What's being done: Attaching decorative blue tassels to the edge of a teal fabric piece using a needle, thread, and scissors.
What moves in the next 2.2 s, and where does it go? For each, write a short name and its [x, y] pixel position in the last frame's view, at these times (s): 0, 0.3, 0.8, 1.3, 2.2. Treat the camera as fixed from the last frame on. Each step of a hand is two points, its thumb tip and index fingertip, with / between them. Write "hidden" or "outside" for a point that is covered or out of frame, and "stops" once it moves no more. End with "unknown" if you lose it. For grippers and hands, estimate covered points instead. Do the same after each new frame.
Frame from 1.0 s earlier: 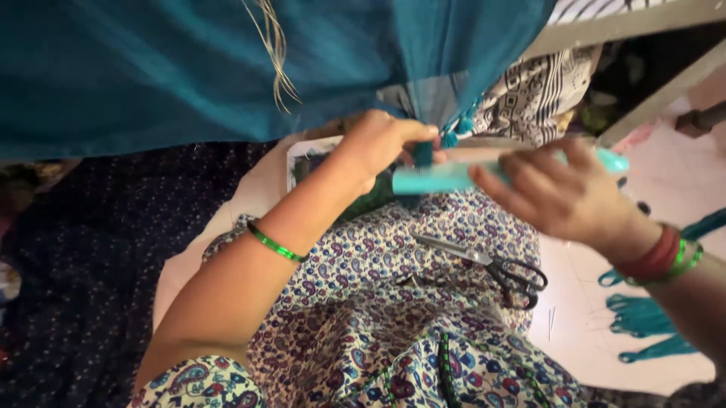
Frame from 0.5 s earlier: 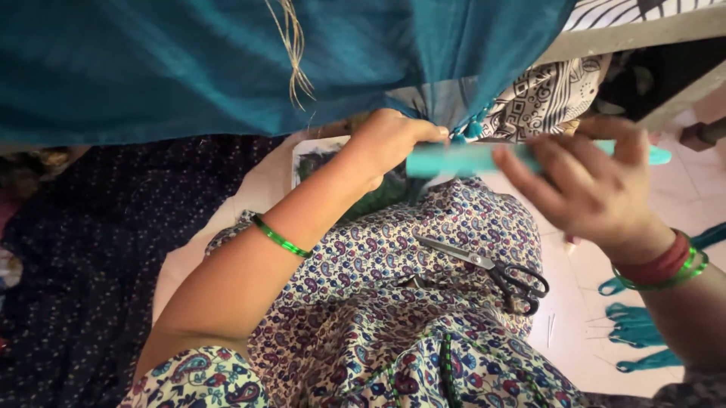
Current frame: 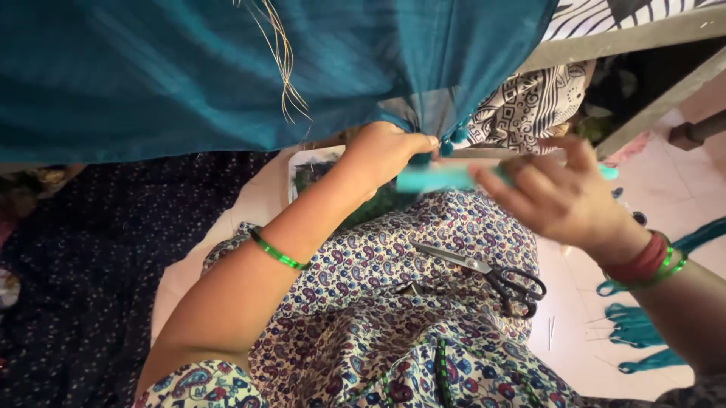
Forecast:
turquoise plastic comb: [505, 176] [515, 157] [517, 176] [424, 291] [424, 296]
teal thread tassel bunch: [419, 164] [416, 180] [420, 188] [427, 187] hidden
left hand: [433, 143]/[429, 159] [434, 144]/[425, 162] [437, 147]/[424, 163] [435, 153]/[444, 162] [445, 163]/[450, 170]
right hand: [505, 186]/[474, 167] [503, 163]/[475, 147] [503, 179]/[478, 165] [435, 301]/[412, 275] [449, 172]/[436, 174]

